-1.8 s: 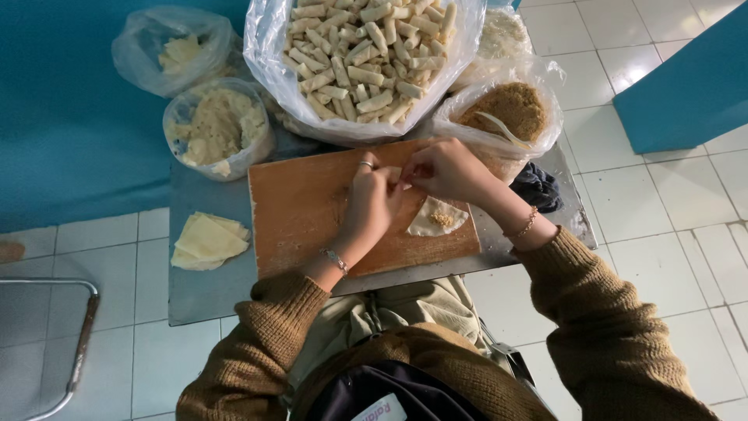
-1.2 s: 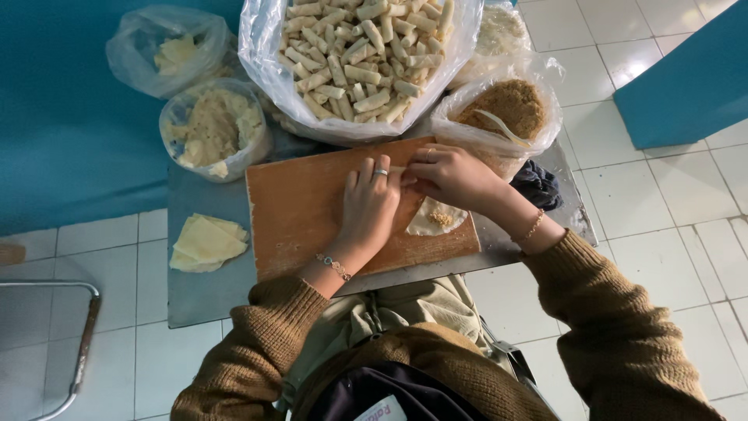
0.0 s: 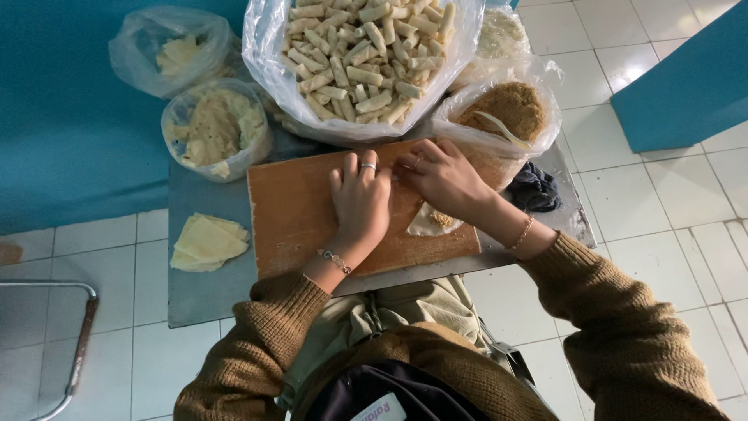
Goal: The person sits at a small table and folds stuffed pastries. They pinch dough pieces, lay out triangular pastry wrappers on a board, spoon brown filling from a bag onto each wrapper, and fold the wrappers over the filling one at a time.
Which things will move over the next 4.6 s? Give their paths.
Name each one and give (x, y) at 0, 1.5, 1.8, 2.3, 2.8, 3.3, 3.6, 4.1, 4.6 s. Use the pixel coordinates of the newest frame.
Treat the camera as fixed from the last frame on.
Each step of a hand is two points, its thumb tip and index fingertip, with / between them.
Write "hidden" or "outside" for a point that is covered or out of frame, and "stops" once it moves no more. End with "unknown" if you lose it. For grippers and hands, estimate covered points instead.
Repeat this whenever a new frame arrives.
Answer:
small rolled pastry: (393, 168) (443, 160) hidden hidden hidden hidden hidden hidden hidden
pastry wrapper with brown filling: (435, 220) (435, 220) (435, 220) (444, 341) (436, 332) (433, 330) (430, 337) (424, 329) (423, 320)
left hand: (382, 185)/(385, 175) (419, 339)/(401, 326) (427, 343)/(406, 328) (420, 351)/(422, 336) (446, 363)/(450, 338) (424, 354)/(442, 333) (420, 338)/(430, 323) (432, 357)/(419, 339) (420, 337)/(409, 324)
right hand: (413, 182)/(399, 172) (475, 168)/(498, 102) (500, 304)/(499, 284) (465, 341)/(472, 329) (460, 345)/(475, 308) (459, 378)/(459, 321) (448, 347)/(448, 334) (438, 343)/(436, 333) (438, 343)/(435, 335)

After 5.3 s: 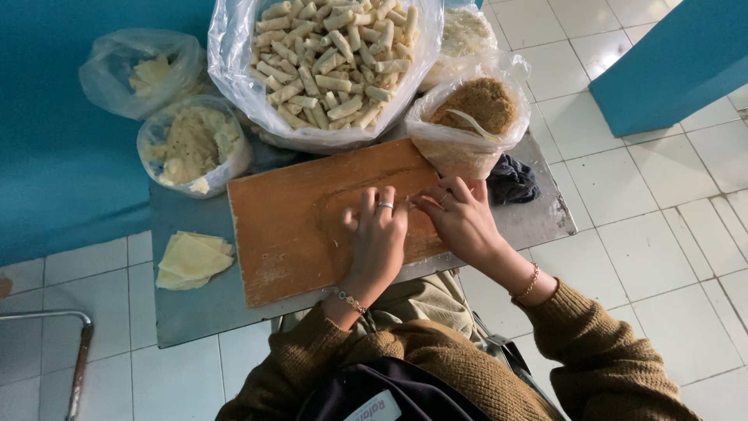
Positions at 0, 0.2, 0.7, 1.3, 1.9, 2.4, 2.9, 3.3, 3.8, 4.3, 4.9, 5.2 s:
pastry wrapper with brown filling: (408, 203) (407, 199) (404, 190) (393, 156) hidden hidden hidden hidden hidden hidden hidden hidden
small stack of pastry wrappers: (195, 258) (195, 258) (195, 258) (205, 245) (185, 249) (205, 276) (218, 289) (224, 290) (226, 310) (230, 313) (242, 323) (264, 311)
triangular pastry wrapper: hidden hidden hidden hidden hidden hidden hidden hidden hidden (331, 242) (337, 252) (355, 248)
left hand: (395, 225)/(404, 203) (398, 216)/(400, 205) (298, 226)/(292, 215) (206, 250)/(181, 246) (197, 234)/(187, 230) (303, 245)/(284, 215) (317, 253)/(299, 221) (330, 254)/(304, 225) (319, 259)/(297, 236) (300, 274)/(273, 267) (332, 276)/(307, 274) (320, 271)/(296, 266)
right hand: (430, 215)/(414, 197) (434, 222)/(410, 192) (420, 187)/(393, 161) (404, 154)/(386, 142) (326, 223)/(315, 211) (314, 248)/(306, 228) (334, 253)/(329, 237) (340, 249)/(334, 237) (339, 251)/(337, 249) (361, 231)/(351, 236) (340, 261)/(362, 239) (374, 236)/(379, 213)

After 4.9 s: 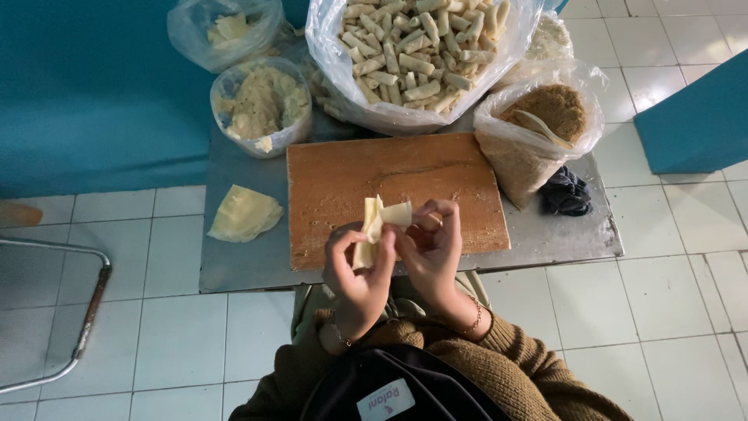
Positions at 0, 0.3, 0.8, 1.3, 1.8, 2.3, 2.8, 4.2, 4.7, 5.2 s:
small stack of pastry wrappers: (369, 228) (371, 230) (338, 229) (332, 229) (379, 234) (384, 233) (335, 224) (392, 228) stops
triangular pastry wrapper: (397, 214) (414, 215) (494, 195) (483, 213) (502, 225) stops
triangular pastry wrapper: hidden hidden hidden hidden hidden (430, 226) (408, 220) hidden (408, 235) (408, 235)
left hand: (384, 239)/(362, 232) (372, 234)/(348, 224) (325, 232)/(301, 218) (323, 230)/(295, 215) (385, 242)/(365, 221) (377, 239)/(366, 209) (327, 229)/(305, 191) (384, 245)/(370, 224) (389, 249)/(378, 225) (406, 256)/(382, 221)
right hand: (392, 228)/(418, 209) (430, 208)/(437, 188) (507, 190)/(516, 174) (471, 230)/(471, 207) (436, 257)/(442, 236) (445, 218)/(437, 216) (403, 240)/(401, 233) (392, 258)/(399, 243) (404, 255)/(407, 236) (414, 251)/(409, 247)

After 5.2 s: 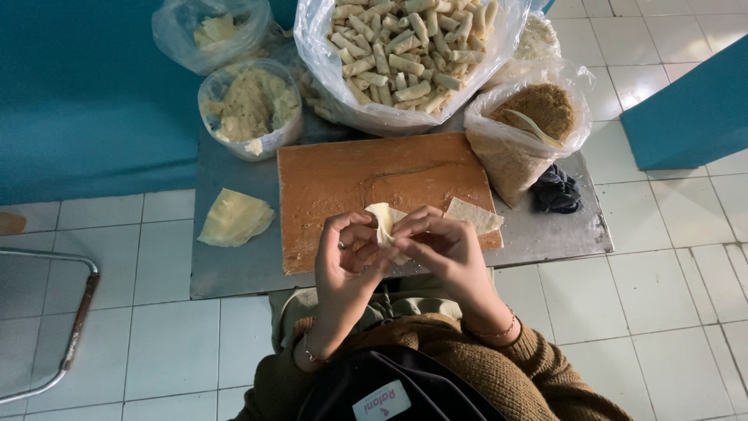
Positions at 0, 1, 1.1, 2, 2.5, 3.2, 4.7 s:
small stack of pastry wrappers: (381, 222) (340, 242) (306, 242) (341, 225) (351, 227) (259, 227) hidden
triangular pastry wrapper: hidden (403, 218) (404, 192) (309, 217) stops
triangular pastry wrapper: hidden hidden hidden hidden (379, 205) (328, 162) (329, 175)
left hand: (393, 251)/(369, 217) (310, 243)/(295, 212) (277, 246)/(254, 213) (346, 236)/(331, 208) (341, 239)/(318, 216) (247, 237)/(219, 222) (330, 254)/(315, 228)
right hand: (401, 245)/(396, 242) (439, 190)/(426, 187) (439, 172)/(423, 169) (351, 233)/(353, 213) (393, 192)/(384, 197) (344, 175)/(342, 171) (476, 156)/(464, 155)

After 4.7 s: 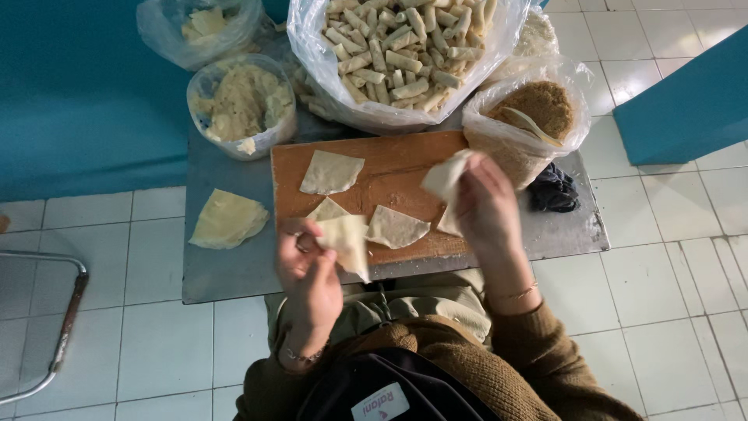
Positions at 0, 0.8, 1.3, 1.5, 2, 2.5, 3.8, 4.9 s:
triangular pastry wrapper: (446, 177) (481, 116) stops
triangular pastry wrapper: (346, 242) (343, 229) (359, 234) (368, 244) (386, 245) (419, 222) (356, 161) (359, 117)
left hand: (331, 253)/(315, 228) (346, 233)/(332, 209) (367, 247)/(362, 212) (380, 254)/(367, 216) (389, 256)/(381, 235) (370, 227)/(365, 204) (309, 230)/(292, 223) (315, 213)/(303, 207)
right hand: (475, 156)/(463, 155) (421, 198)/(422, 192) (384, 245)/(382, 232) (392, 245)/(385, 244) (419, 213)/(404, 220) (436, 218)/(426, 213) (385, 154)/(386, 165) (271, 86)/(257, 67)

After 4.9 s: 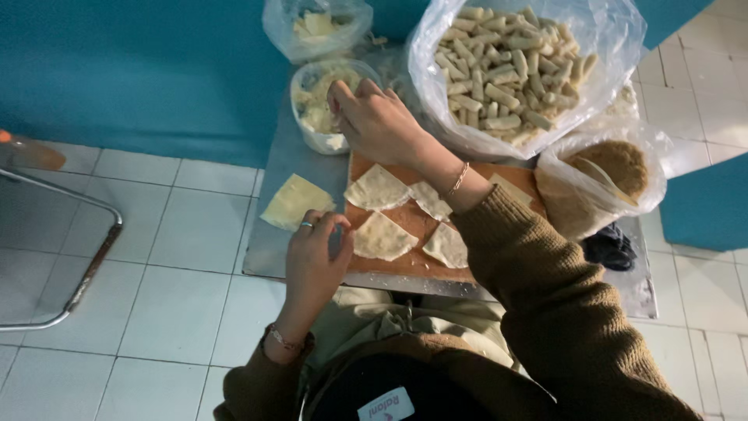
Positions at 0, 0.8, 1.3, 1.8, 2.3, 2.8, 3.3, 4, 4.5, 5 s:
left hand: (353, 233)/(344, 225) (331, 226)/(327, 222) (367, 234)/(370, 211) (377, 215)/(378, 194) (376, 216)/(380, 198) (376, 219)/(387, 196) (374, 224)/(389, 206) (380, 216)/(387, 196) (434, 228)/(444, 206) (439, 225)/(447, 208)
right hand: (344, 121)/(337, 105) (373, 128)/(349, 127) (421, 162)/(425, 134) (409, 196)/(395, 166) (403, 207)/(382, 185) (416, 194)/(389, 178) (414, 213)/(383, 191) (470, 178)/(451, 154) (476, 208)/(456, 168) (469, 221)/(462, 194)

